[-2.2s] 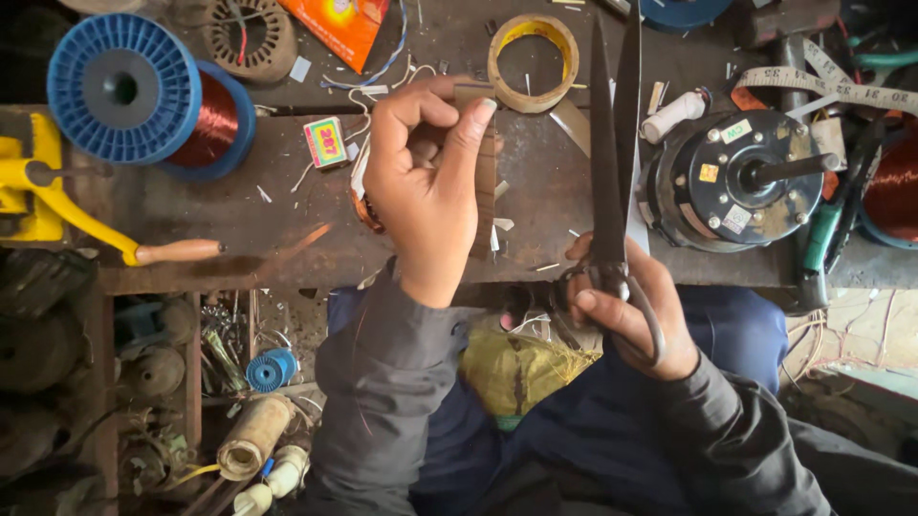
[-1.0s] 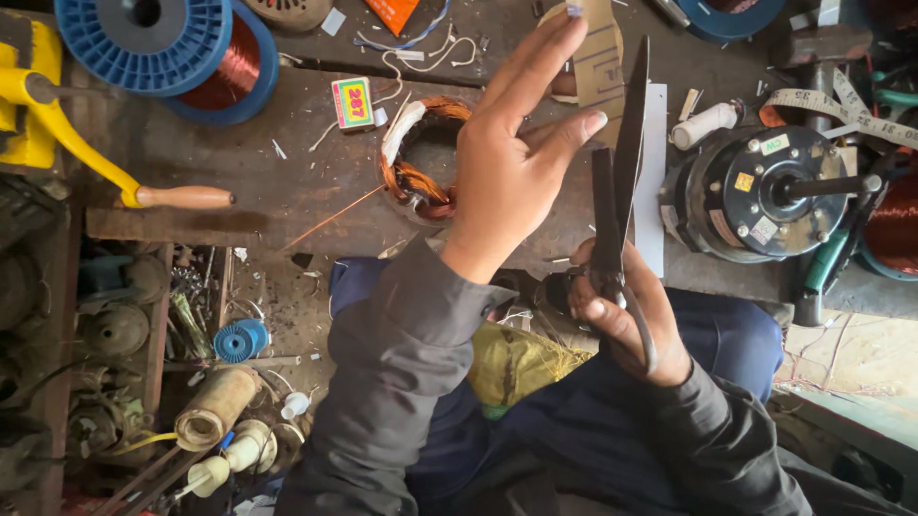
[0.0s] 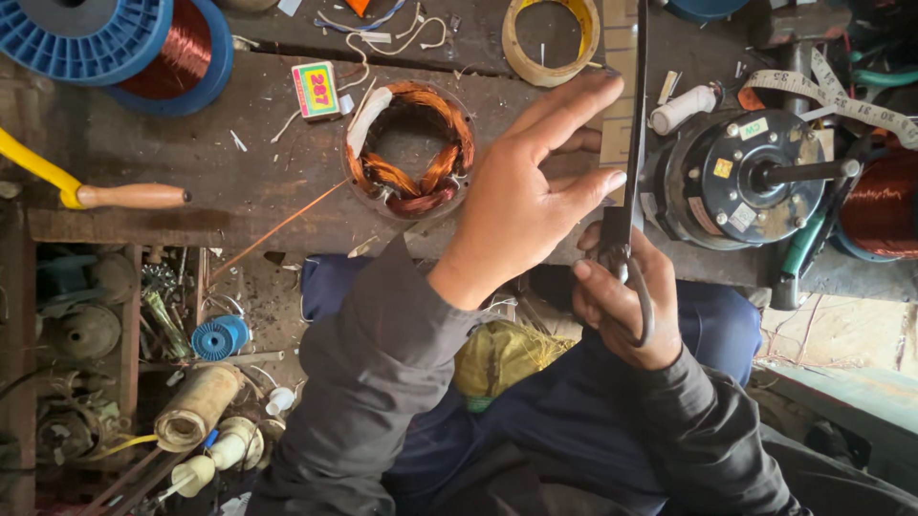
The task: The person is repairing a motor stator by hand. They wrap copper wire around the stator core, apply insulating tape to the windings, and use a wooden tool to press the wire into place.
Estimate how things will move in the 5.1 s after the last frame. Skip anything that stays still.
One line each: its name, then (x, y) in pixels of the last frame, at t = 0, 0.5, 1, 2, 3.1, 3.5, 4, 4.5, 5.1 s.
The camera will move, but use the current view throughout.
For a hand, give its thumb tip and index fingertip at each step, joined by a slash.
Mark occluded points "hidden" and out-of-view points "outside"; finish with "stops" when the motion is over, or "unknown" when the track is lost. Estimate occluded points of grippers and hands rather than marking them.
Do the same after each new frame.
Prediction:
large black scissors: (618, 229) (656, 223) (570, 149) (539, 152) stops
brown insulating paper strip: (618, 89) (657, 128) (622, 158) (541, 226) (536, 180) (514, 168) (408, 215) (386, 218) (379, 215)
loose copper wire strand: (284, 224) (284, 224) (284, 224) (284, 224) (385, 283) (425, 307) (293, 202) (299, 185) (296, 203)
left hand: (610, 184)/(610, 91) (643, 220)/(649, 138) (301, 267)/(253, 288) (501, 259)/(483, 239) (375, 236)/(359, 192) (440, 314)/(421, 289) (313, 296)/(311, 285) (326, 169)/(323, 165) (329, 179)/(323, 160)
right hand: (584, 269)/(587, 242) (609, 253)/(594, 235) (559, 189)/(608, 150) (604, 249)/(609, 232) (579, 199)/(585, 197) (558, 194)/(570, 189) (450, 221)/(455, 219) (406, 225)/(395, 217) (408, 223)/(401, 220)

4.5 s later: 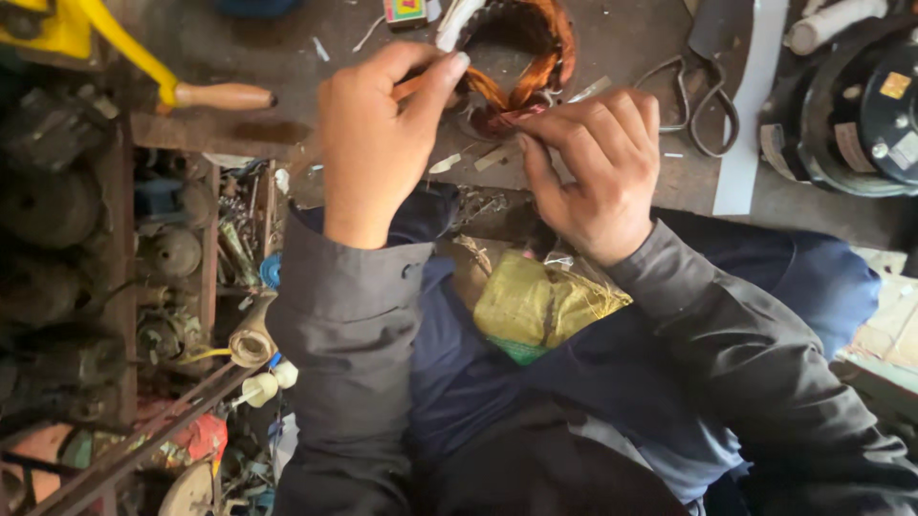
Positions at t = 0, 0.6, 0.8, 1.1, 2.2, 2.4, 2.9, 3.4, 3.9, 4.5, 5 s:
brown insulating paper strip: (514, 122) (504, 119) (509, 103) (502, 93) (495, 96) (505, 109) (535, 100) (563, 92) (574, 81) (589, 61) (604, 54)
motor stator with copper windings: (509, 60) (509, 60) (509, 60) (502, 66) (488, 77) (490, 83) (501, 79) (507, 73) (503, 75) hidden hidden
loose copper wire strand: (407, 89) (409, 104) (356, 162) (362, 110) (377, 202) (377, 202) (377, 202) (377, 202) (377, 202) hidden hidden
left hand: (456, 59)/(447, 58) (455, 73)/(451, 49) (456, 68)/(445, 57) (471, 70)/(441, 55) (480, 155)/(477, 114) (476, 154)/(470, 122) (464, 117)/(474, 108) stops
right hand: (529, 135)/(529, 118) (532, 133)/(533, 123) (531, 115)/(529, 100) (544, 96)/(537, 79) (567, 103)/(542, 86) (570, 118)/(540, 99) (575, 119)/(544, 91) (597, 51)/(598, 95) (590, 72)/(593, 63) stops

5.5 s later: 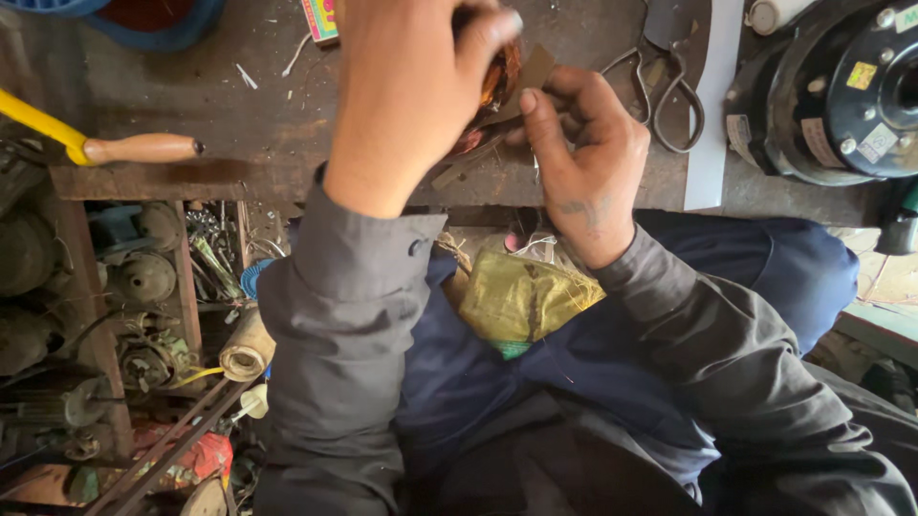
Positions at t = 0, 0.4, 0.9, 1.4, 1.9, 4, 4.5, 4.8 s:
brown insulating paper strip: (528, 80) (531, 71) (532, 72) (523, 84) (524, 85) (505, 57) stops
motor stator with copper windings: (483, 79) (479, 56) (478, 63) (446, 87) (446, 87) hidden hidden hidden
left hand: (516, 22)/(494, 21) (502, 67)/(484, 63) (512, 67)/(486, 68) outside/(407, 20) (426, 14)/(416, 67) unknown
right hand: (527, 98)/(540, 82) (525, 94)/(539, 81) (527, 100)/(534, 84) (526, 101)/(536, 87) (527, 99)/(537, 86) (512, 79)/(532, 64) (520, 79)/(536, 87) (516, 72)/(539, 80)

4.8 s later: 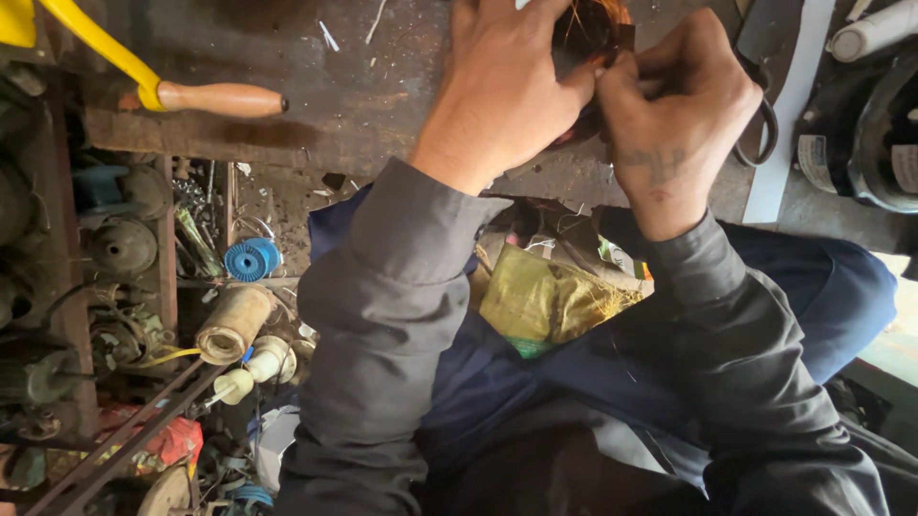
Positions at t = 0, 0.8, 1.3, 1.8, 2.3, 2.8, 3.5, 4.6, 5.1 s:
brown insulating paper strip: (622, 40) (622, 42) (627, 28) (628, 36) (621, 37) (622, 32) (636, 28) (613, 23) hidden
right hand: (630, 61)/(655, 72) (615, 55)/(650, 70) (630, 46)/(657, 45) (634, 57)/(657, 67) (633, 50)/(646, 39) (625, 52)/(645, 47) (636, 41)/(661, 51) (625, 41)/(641, 44) (566, 160)/(686, 1)

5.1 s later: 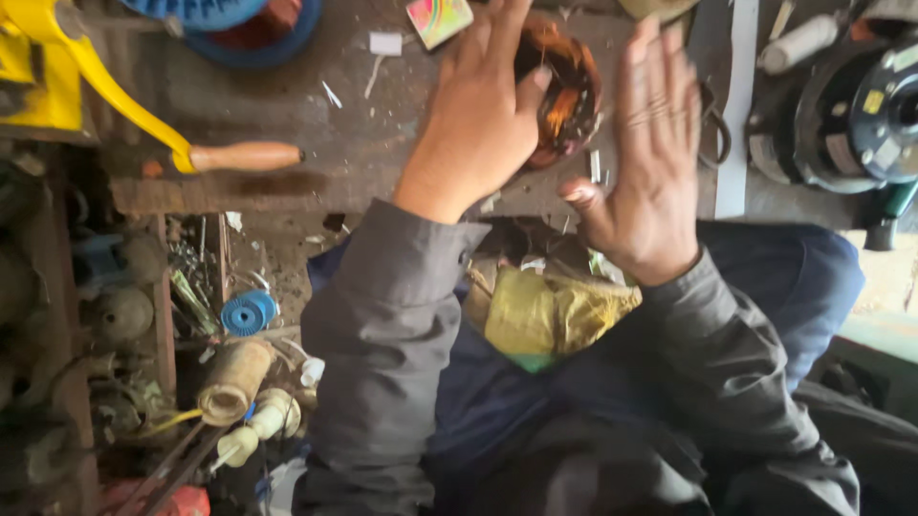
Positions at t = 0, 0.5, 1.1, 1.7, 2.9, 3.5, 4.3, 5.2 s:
left hand: (539, 79)/outside (502, 134)/(496, 96) (490, 152)/(495, 133) (536, 179)/(511, 146) (512, 147)/(505, 80) (496, 120)/(506, 73) (485, 125)/(501, 77) (496, 128)/(505, 83)
right hand: (548, 186)/(626, 52) (544, 220)/(565, 107) (574, 188)/(594, 105) (546, 180)/(570, 134) (546, 179)/(541, 130) (538, 188)/(540, 130) (512, 146)/(532, 149) (510, 150)/(526, 149)

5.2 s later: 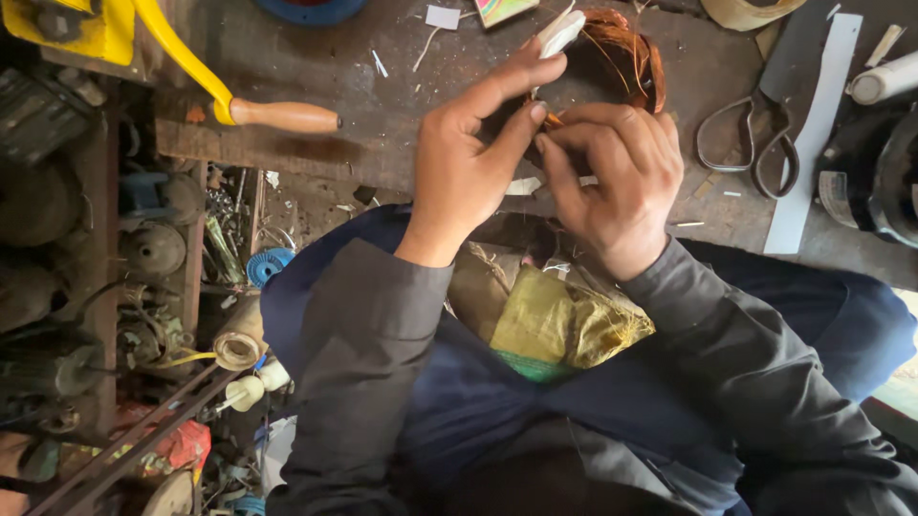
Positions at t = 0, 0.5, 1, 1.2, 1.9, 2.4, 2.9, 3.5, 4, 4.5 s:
motor stator with copper windings: (597, 83) (597, 86) (586, 92) (576, 87) stops
white tape scrap: (522, 186) (522, 186) (522, 186) (522, 186) (522, 186) (530, 184) (574, 182) (645, 155) stops
white tape scrap: hidden hidden hidden hidden hidden (645, 146) (664, 132) (673, 142) (668, 73) (675, 82)
left hand: (535, 111)/(554, 61) (559, 128)/(572, 102) (549, 122)/(558, 87) (485, 129)/(502, 89) (411, 122)/(402, 105) (495, 189)/(498, 166) (553, 195)/(552, 164) (562, 167)/(596, 153) (601, 168)/(611, 152) (589, 163)/(606, 154)
right hand: (547, 136)/(563, 137) (575, 206)/(601, 120) (615, 207)/(643, 123) (673, 165)/(685, 146) (662, 211)/(673, 212) (653, 162)/(666, 148) (652, 156)/(669, 120) (661, 155)/(686, 122) (662, 91)/(681, 70) (670, 93)/(699, 78)

